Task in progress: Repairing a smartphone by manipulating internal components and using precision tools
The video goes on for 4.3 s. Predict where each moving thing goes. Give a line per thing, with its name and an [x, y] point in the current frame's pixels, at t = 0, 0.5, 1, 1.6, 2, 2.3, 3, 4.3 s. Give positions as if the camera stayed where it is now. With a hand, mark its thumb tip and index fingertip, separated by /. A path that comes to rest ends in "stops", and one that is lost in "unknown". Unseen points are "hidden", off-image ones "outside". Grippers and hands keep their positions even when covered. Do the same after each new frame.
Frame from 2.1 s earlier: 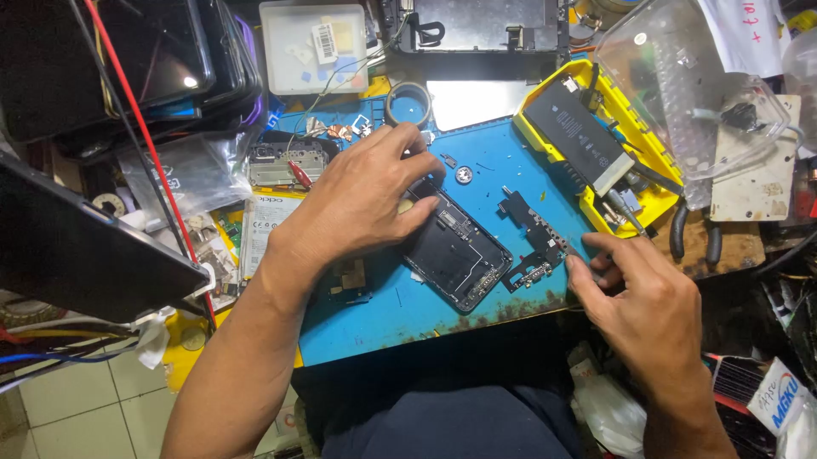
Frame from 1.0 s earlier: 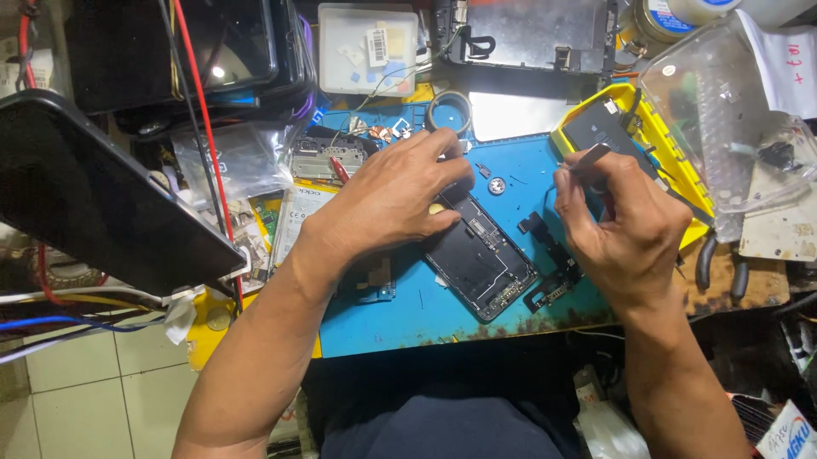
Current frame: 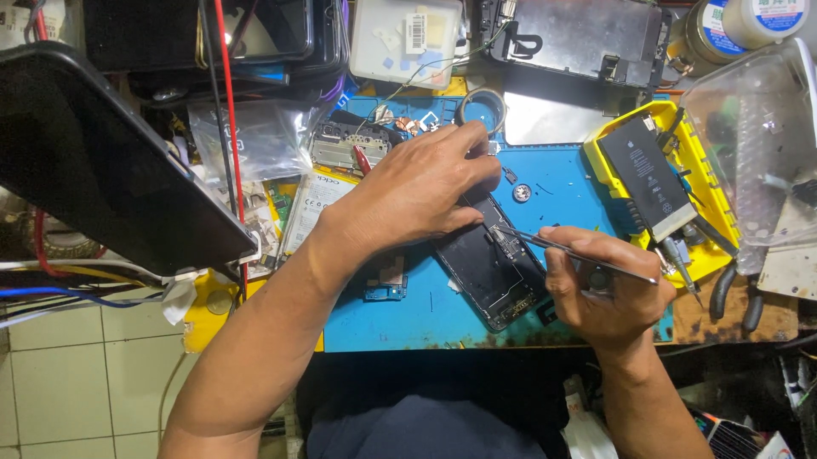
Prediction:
metal tweezers: [581, 255] [611, 270] [607, 269] [570, 264] [567, 262] [571, 259] [604, 233] [622, 210]
red precision screwdriver: [596, 278] [626, 298] [630, 298] [592, 285] [587, 284] [592, 284] [625, 271] hidden
left hand: [478, 221]/[480, 182] [517, 221]/[515, 222] [487, 172]/[479, 178] [462, 135]/[422, 145] [460, 144]/[439, 136] [462, 148]/[446, 136] [466, 156]/[447, 147] [495, 225]/[500, 191]
right hand: [552, 252]/[585, 247] [584, 263]/[615, 261] [578, 266]/[615, 262] [541, 257]/[571, 256] [541, 256]/[568, 252] [545, 255]/[573, 248] [585, 221]/[613, 225] [603, 229]/[621, 183]

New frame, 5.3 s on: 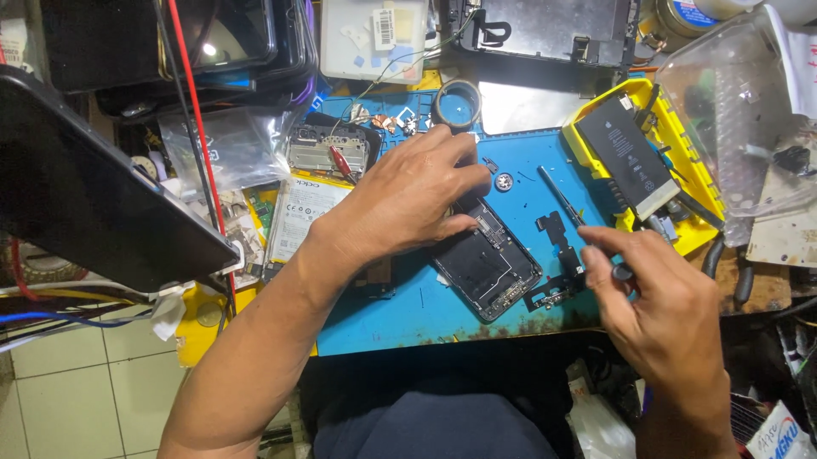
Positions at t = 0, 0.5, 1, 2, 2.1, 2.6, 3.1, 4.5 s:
opened black smartphone: [477, 252] [477, 252] [475, 254] [476, 254] [477, 254] [477, 254] [476, 256] [468, 237]
red precision screwdriver: [622, 274] [596, 280] [580, 307] [558, 307] [555, 309] [549, 315] [545, 316] [530, 274]
black charging port flex cable: [559, 263] [560, 261] [532, 266] [516, 259] [515, 259] [514, 263] [515, 264] [526, 303]
left hand: [472, 230]/[474, 184] [470, 234]/[478, 184] [470, 232]/[479, 178] [469, 232]/[480, 177] [470, 232]/[479, 178] [470, 232]/[479, 178] [484, 228]/[478, 194] [493, 251]/[482, 255]
right hand: [586, 256]/[581, 233] [570, 264]/[572, 246] [558, 271]/[549, 256] [538, 273]/[522, 257] [536, 281]/[521, 259] [531, 280]/[521, 265] [530, 275]/[516, 268] [508, 248]/[514, 251]

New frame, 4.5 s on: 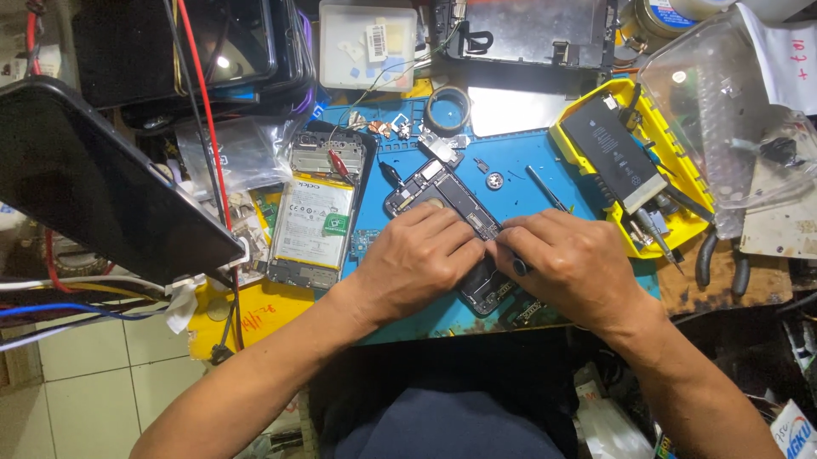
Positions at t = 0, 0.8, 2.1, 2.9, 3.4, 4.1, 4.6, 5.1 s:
red precision screwdriver: [520, 266] [547, 301] [533, 299] [533, 302] [537, 302] stops
black charging port flex cable: [516, 293] [516, 279] [509, 275] stops
left hand: [482, 244]/[472, 249] [458, 248]/[470, 236] [458, 257]/[475, 242] stops
right hand: [498, 242]/[504, 244] [522, 288]/[522, 263] [507, 271]/[512, 262] [507, 269]/[513, 269] [511, 266]/[513, 266] [508, 272]/[510, 266] stops

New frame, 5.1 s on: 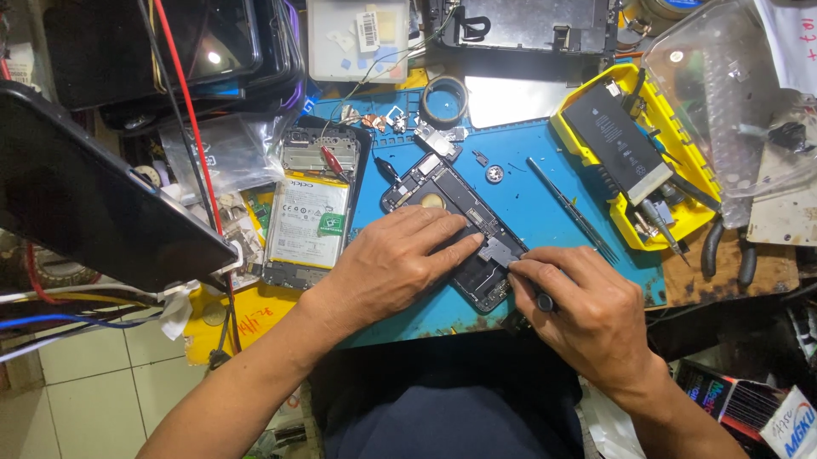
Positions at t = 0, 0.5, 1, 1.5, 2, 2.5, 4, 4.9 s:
red precision screwdriver: [544, 301] [540, 304] [527, 294] [520, 294] [523, 288] [538, 308] [520, 232] [538, 236]
black charging port flex cable: [509, 269] [506, 270] [501, 257] [499, 254] [498, 252] [504, 265] [504, 228] [542, 199]
left hand: [457, 253]/[477, 239] [456, 253]/[476, 239] [455, 254]/[475, 240] [454, 253]/[476, 239] [453, 253]/[475, 239] [453, 250]/[468, 235] [463, 254]/[459, 236] [470, 247]/[470, 229]
right hand: [512, 272]/[513, 266] [513, 276]/[512, 267] [508, 261]/[506, 256] [504, 259]/[504, 253] [511, 247]/[506, 249] [513, 277]/[509, 268] [485, 240]/[501, 215] [493, 242]/[502, 222]

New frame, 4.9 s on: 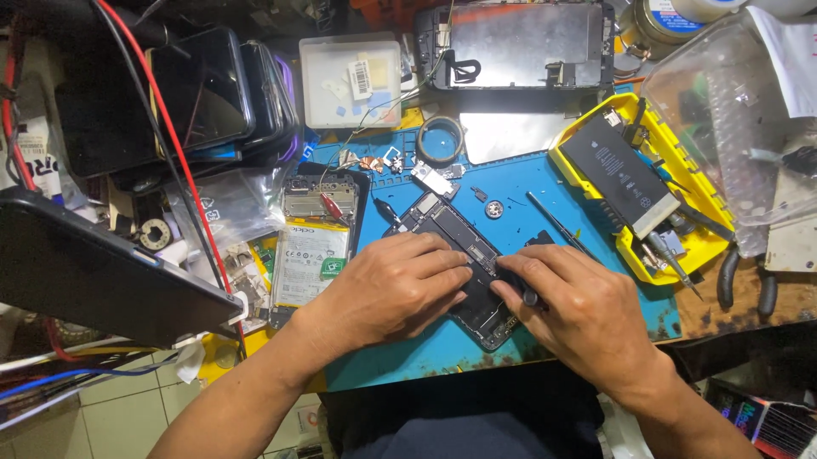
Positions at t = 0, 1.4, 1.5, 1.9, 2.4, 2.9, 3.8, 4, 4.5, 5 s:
opened black smartphone: [465, 270] [466, 275] [465, 275] [465, 278] [468, 273] [464, 287] [458, 302] [458, 302] [439, 246] [431, 236]
red precision screwdriver: [530, 297] [584, 313] [575, 292] stops
black charging port flex cable: [540, 242] [558, 318] stops
SIM ejector pin on a wire: hidden hidden hidden hidden hidden hidden [359, 164] [373, 158] [410, 143] [421, 171]
left hand: [468, 292]/[469, 273] [428, 218]/[434, 184] [428, 220]/[434, 183] [424, 222]/[428, 162] [442, 233]/[438, 190] [446, 243]/[434, 207] [454, 283]/[440, 244] [452, 276]/[438, 240] [406, 224]/[380, 203] [390, 212]/[364, 199]
right hand: [493, 285]/[501, 264] [520, 294]/[537, 267] [480, 343]/[518, 286] [476, 349]/[498, 308] [485, 347]/[504, 298] [489, 222]/[486, 193] [358, 154]/[373, 149] [368, 141]/[337, 117] [421, 140]/[421, 128] [431, 180]/[430, 172]

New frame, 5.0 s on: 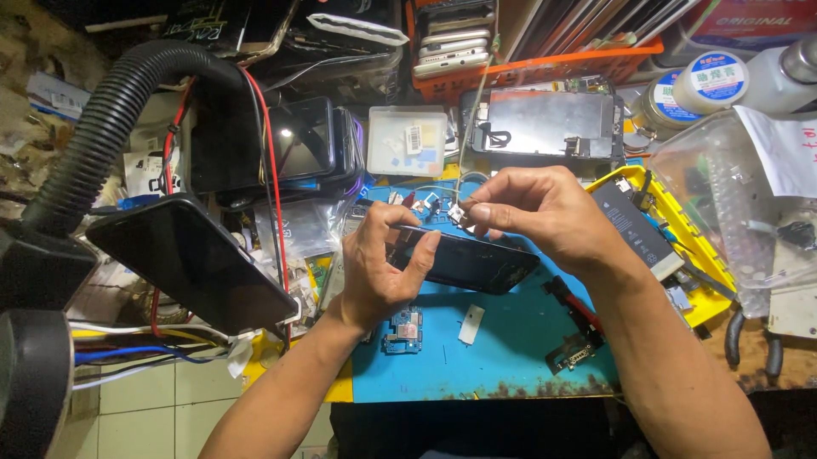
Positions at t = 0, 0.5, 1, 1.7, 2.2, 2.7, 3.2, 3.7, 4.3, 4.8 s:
opened black smartphone: [465, 261] [461, 258] [461, 259] [457, 258] [458, 258] [464, 273] [473, 302] [481, 312] [488, 314] [487, 307]
small SIM card tray: hidden hidden hidden hidden hidden hidden [466, 258] [515, 253] [530, 239] [530, 239]
left hand: [433, 238]/[413, 226] [432, 235]/[413, 225] [430, 235]/[411, 225] [444, 244]/[438, 217] [444, 243]/[436, 219] [448, 248]/[441, 217] [462, 280]/[457, 244] [476, 283]/[471, 246] [484, 285]/[472, 247] [484, 311]/[479, 299]
right hand: [469, 216]/[468, 210] [466, 220]/[463, 214] [464, 221]/[460, 215] [465, 213]/[459, 211] [462, 213]/[458, 212] [485, 196]/[473, 164] [476, 259]/[463, 251] [525, 245]/[514, 238] [554, 303]/[553, 284] [544, 337]/[550, 313]

